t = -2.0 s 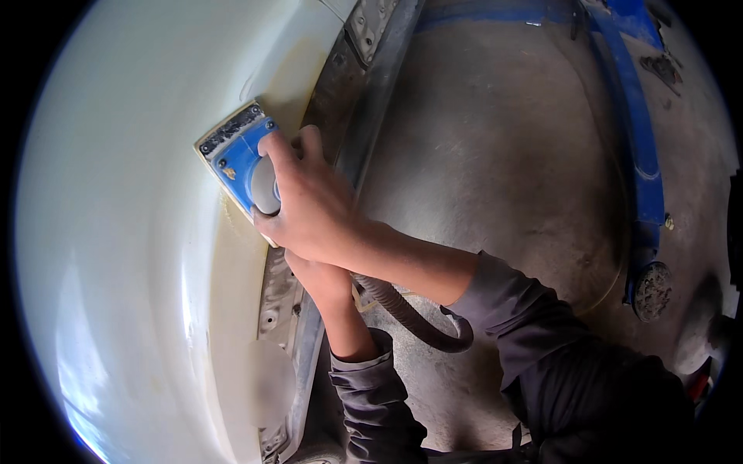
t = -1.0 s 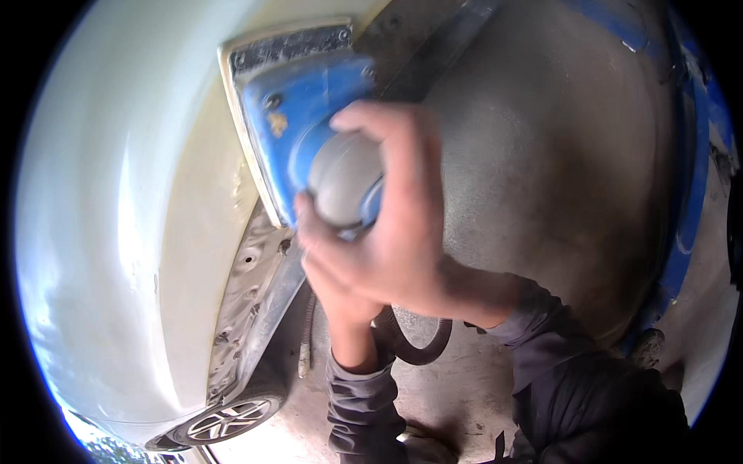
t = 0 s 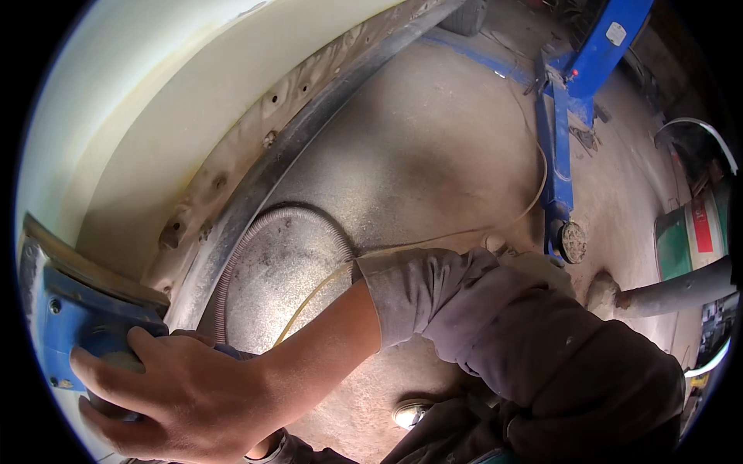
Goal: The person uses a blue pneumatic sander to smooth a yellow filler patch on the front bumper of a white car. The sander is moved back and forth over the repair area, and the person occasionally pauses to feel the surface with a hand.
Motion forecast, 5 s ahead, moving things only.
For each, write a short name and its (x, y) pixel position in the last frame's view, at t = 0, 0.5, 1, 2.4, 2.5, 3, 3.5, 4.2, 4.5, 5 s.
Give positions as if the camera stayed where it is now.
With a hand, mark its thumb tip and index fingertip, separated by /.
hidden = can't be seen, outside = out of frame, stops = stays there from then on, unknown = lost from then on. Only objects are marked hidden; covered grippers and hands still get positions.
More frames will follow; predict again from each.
blue pneumatic sander: (93, 336) (217, 64) outside (421, 5) (416, 13) outside (428, 2) outside outside (409, 4)
left hand: (276, 241)/(254, 224) (362, 99)/(326, 89) (415, 35)/(379, 26) (442, 53)/(424, 47) (440, 61)/(425, 57) (442, 40)/(424, 37) (441, 46)/(427, 41) (449, 29)/(428, 21) (445, 28)/(422, 24) (437, 59)/(401, 56)
right hand: (148, 433)/(101, 385) (200, 198)/(176, 133) outside (431, 16)/(447, 5) (428, 25)/(444, 12) (433, 4)/outside (431, 10)/(451, 2) outside outside (414, 23)/(431, 8)

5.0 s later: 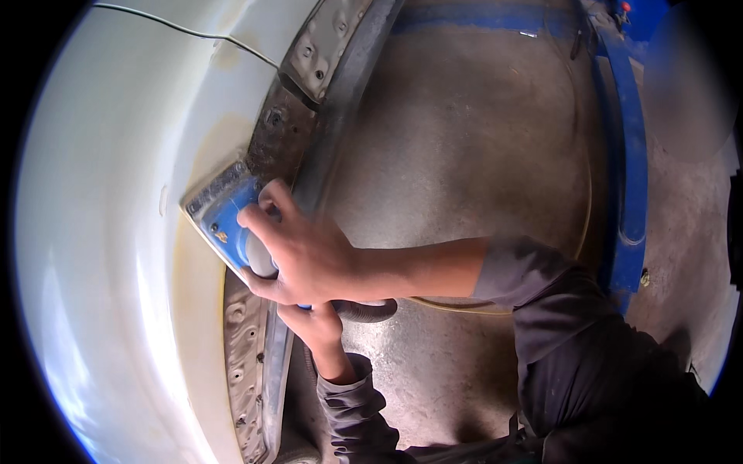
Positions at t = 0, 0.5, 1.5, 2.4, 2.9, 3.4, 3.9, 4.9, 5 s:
blue pneumatic sander: (238, 226) (251, 178) (263, 176) (259, 226) (268, 223) (276, 203) (263, 240) (255, 285) (255, 315)
left hand: (317, 275)/(296, 258) (317, 228)/(291, 226) (322, 218)/(296, 226) (326, 263)/(302, 266) (323, 257)/(286, 260) (335, 238)/(296, 256) (319, 278)/(283, 278) (313, 316)/(277, 310) (311, 341)/(275, 334)
right hand: (256, 267)/(254, 218) (254, 205)/(263, 159) (269, 199)/(276, 156) (271, 250)/(269, 210) (277, 236)/(279, 199) (285, 211)/(288, 177) (270, 257)/(272, 223) (264, 310)/(256, 283) (265, 346)/(254, 319)

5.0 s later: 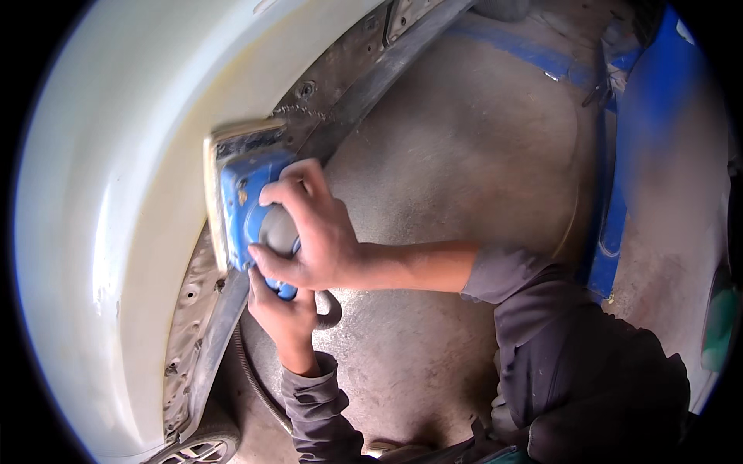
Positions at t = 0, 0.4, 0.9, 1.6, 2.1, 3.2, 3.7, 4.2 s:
blue pneumatic sander: (255, 206) (254, 231) (239, 248) (214, 319) (230, 214) (199, 310) (163, 385) (181, 355)
left hand: (309, 263)/(258, 249) (314, 277)/(272, 272) (300, 293)/(255, 287) (270, 348)/(238, 344) (299, 266)/(256, 259) (250, 333)/(225, 313) (228, 387)/(208, 373) (229, 372)/(198, 348)
right hand: (258, 247)/(268, 198) (269, 263)/(273, 211) (254, 281)/(254, 239) (230, 350)/(221, 323) (240, 235)/(244, 204) (209, 352)/(203, 347) (194, 418)/(175, 424) (203, 394)/(199, 380)

